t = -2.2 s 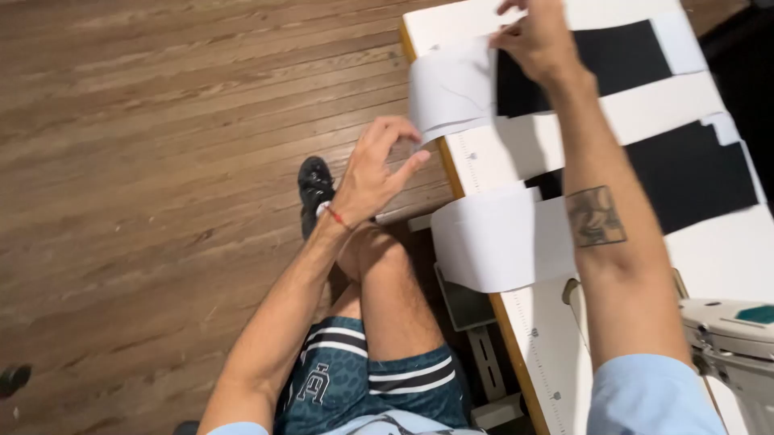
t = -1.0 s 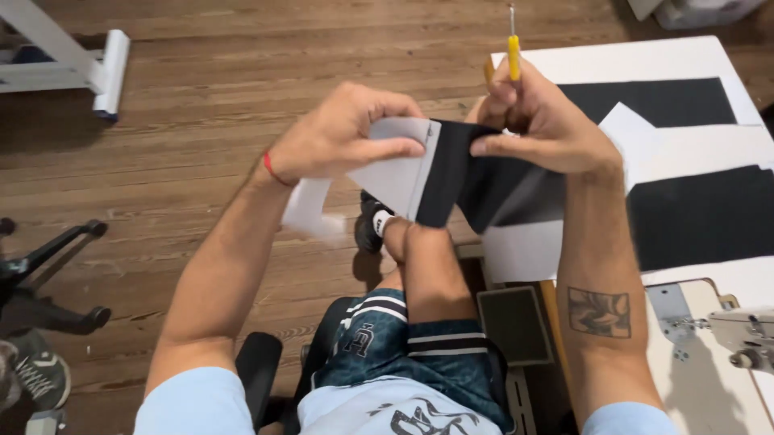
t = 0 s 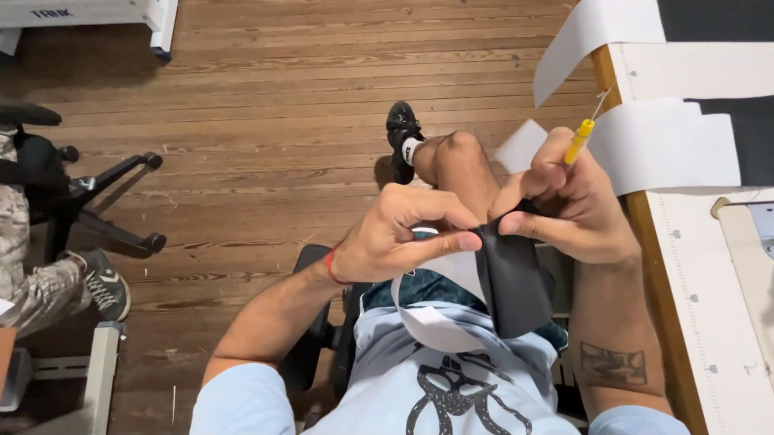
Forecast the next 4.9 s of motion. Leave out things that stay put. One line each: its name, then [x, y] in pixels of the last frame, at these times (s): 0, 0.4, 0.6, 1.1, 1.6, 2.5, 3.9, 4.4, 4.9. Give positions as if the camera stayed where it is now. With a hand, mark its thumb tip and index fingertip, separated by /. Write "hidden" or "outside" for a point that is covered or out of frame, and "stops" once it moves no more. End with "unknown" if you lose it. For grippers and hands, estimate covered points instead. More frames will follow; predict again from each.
black and white sewn fabric strip: [514, 272] [483, 265] [477, 263] [483, 252] [489, 243] [495, 242] [490, 317] [488, 275] [489, 261]
yellow-handled seam ripper: [580, 139] [549, 213] [516, 309] [509, 318] [494, 315] [485, 303] [549, 234] [551, 280] [493, 326]
left hand: [477, 244]/[478, 242] [451, 252]/[450, 248] [458, 274]/[450, 268] [461, 292]/[455, 286] [464, 288]/[453, 284] [474, 295]/[467, 291] [465, 282]/[468, 299] [455, 275]/[456, 275] [463, 283]/[459, 278]
right hand: [504, 222]/[554, 189] [552, 227]/[527, 223] [515, 324]/[514, 318] [519, 322]/[515, 342] [514, 319]/[514, 345] [504, 310]/[494, 338] [484, 277]/[520, 277] [550, 289]/[532, 306] [496, 334]/[519, 362]

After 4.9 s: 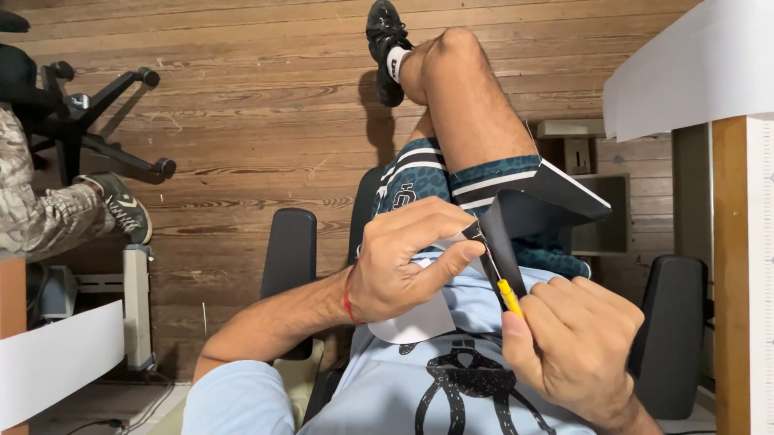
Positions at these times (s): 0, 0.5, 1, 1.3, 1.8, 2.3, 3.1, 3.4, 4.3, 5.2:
black and white sewn fabric strip: [514, 220] [515, 219] [512, 251] [484, 270] [492, 273] [495, 250] [514, 214] [514, 212] [499, 258] [496, 221]
yellow-handled seam ripper: [509, 296] [506, 286] [598, 211] [594, 194] [604, 181] [553, 141] [508, 277] [502, 267] [601, 157] [571, 136]
left hand: [477, 247]/[472, 238] [478, 250]/[471, 244] [490, 270]/[489, 257] [479, 244]/[449, 234] [477, 256]/[464, 268] [470, 243]/[462, 255] [472, 234]/[463, 243] [474, 235]/[465, 246] [476, 230]/[465, 249] [463, 225]/[461, 235]
right hand: [512, 308]/[536, 337] [508, 298]/[524, 324] [550, 258]/[549, 244] [499, 240]/[559, 236] [504, 241]/[564, 225] [485, 193]/[508, 171] [512, 284]/[540, 319] [504, 278]/[526, 306] [503, 217]/[557, 205] [539, 164]/[537, 155]

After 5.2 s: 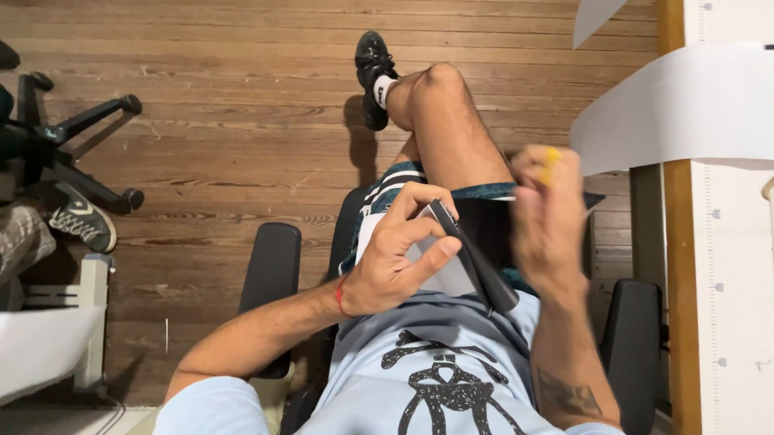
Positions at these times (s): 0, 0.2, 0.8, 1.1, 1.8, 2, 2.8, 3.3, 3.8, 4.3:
black and white sewn fabric strip: [481, 239] [489, 221] [488, 227] [482, 250] [480, 268] [480, 263] [489, 223] [499, 223] [487, 292] [488, 274]
yellow-handled seam ripper: [549, 166] [499, 275] [483, 274] [560, 228] [525, 171] [520, 171] [481, 279] [484, 261] [536, 190] [553, 183]
left hand: [452, 242]/[448, 252] [451, 243]/[448, 241] [456, 252]/[458, 254] [464, 262]/[458, 271] [460, 257]/[457, 272] [462, 256]/[463, 269] [449, 239]/[448, 242] [465, 259]/[463, 260] [463, 264]/[451, 275] [461, 259]/[455, 269]
right hand: [521, 189]/[518, 181] [498, 290]/[524, 312] [479, 284]/[503, 301] [533, 253]/[518, 257] [473, 243]/[497, 209] [467, 229]/[488, 168] [482, 288]/[507, 319] [478, 277]/[498, 296] [472, 267]/[517, 242] [488, 247]/[531, 228]

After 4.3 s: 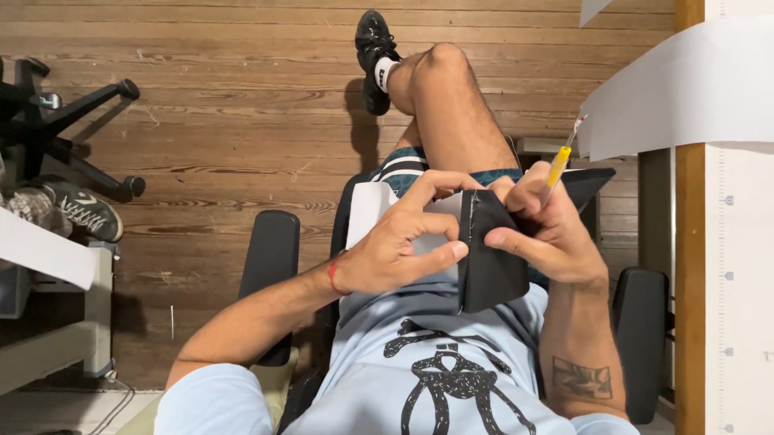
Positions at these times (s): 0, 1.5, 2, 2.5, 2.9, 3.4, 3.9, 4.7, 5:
black and white sewn fabric strip: [490, 260] [464, 184] [463, 133] outside outside hidden hidden hidden hidden
yellow-handled seam ripper: [559, 166] [473, 246] [551, 129] outside outside hidden hidden hidden hidden
left hand: [462, 244]/[456, 255] [446, 223]/[445, 223] [418, 152]/[406, 169] outside outside unknown
right hand: [491, 233]/[536, 212] [473, 259]/[501, 285] [550, 152]/[523, 180] outside outside unknown

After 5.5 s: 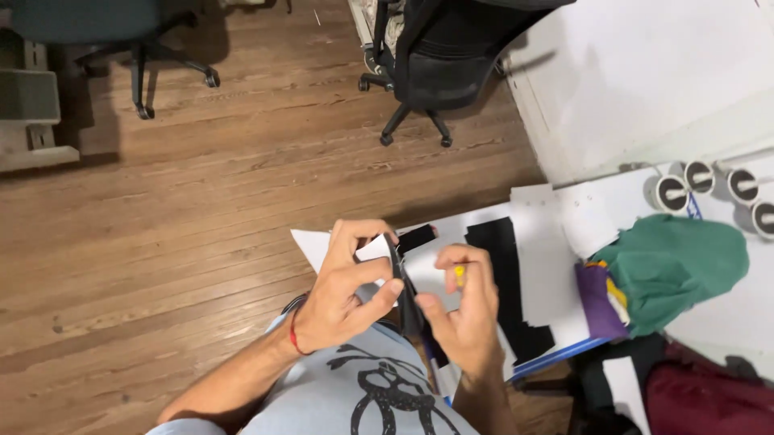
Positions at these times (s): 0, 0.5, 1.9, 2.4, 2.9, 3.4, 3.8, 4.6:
black and white sewn fabric strip: [405, 296] [471, 283] [452, 186] [390, 116] [361, 59] outside outside outside
yellow-handled seam ripper: [460, 274] [498, 233] [471, 148] [424, 83] [375, 6] outside outside outside
left hand: [398, 278]/[389, 289] [481, 274]/[461, 289] [449, 179]/[445, 187] [384, 109]/[370, 127] [352, 52]/[351, 79] outside outside outside
right hand: [426, 298]/[440, 267] [468, 301]/[484, 256] [442, 203]/[466, 173] [380, 131]/[415, 106] [361, 85]/[368, 44] outside outside outside

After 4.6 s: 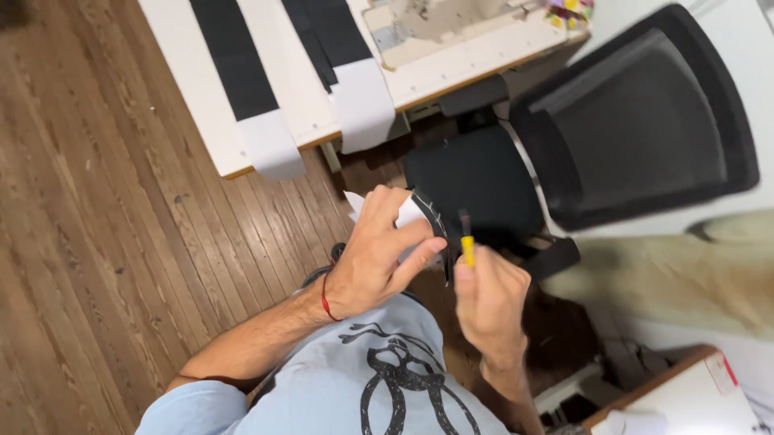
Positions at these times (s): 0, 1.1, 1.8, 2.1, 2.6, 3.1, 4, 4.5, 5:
black and white sewn fabric strip: [443, 232] [350, 186] [429, 216] [489, 183] [518, 165] [517, 167] [519, 134] stops
yellow-handled seam ripper: [468, 250] [289, 163] [405, 183] [487, 166] [508, 153] [501, 161] [470, 113] [481, 104] [482, 111]
left hand: [440, 243]/[424, 250] [365, 201]/[378, 197] [438, 221]/[433, 219] [503, 185]/[485, 185] [533, 171]/[517, 176] [533, 171]/[515, 171] [525, 132]/[512, 133] [527, 134]/[522, 144] [525, 141]/[527, 148]
right hand: [465, 264]/[469, 276] [358, 185]/[321, 162] [422, 188]/[413, 190] [497, 162]/[490, 147] [518, 151]/[508, 137] [513, 156]/[501, 146] [521, 127]/[480, 126] [514, 132]/[496, 114] [522, 136]/[497, 118]

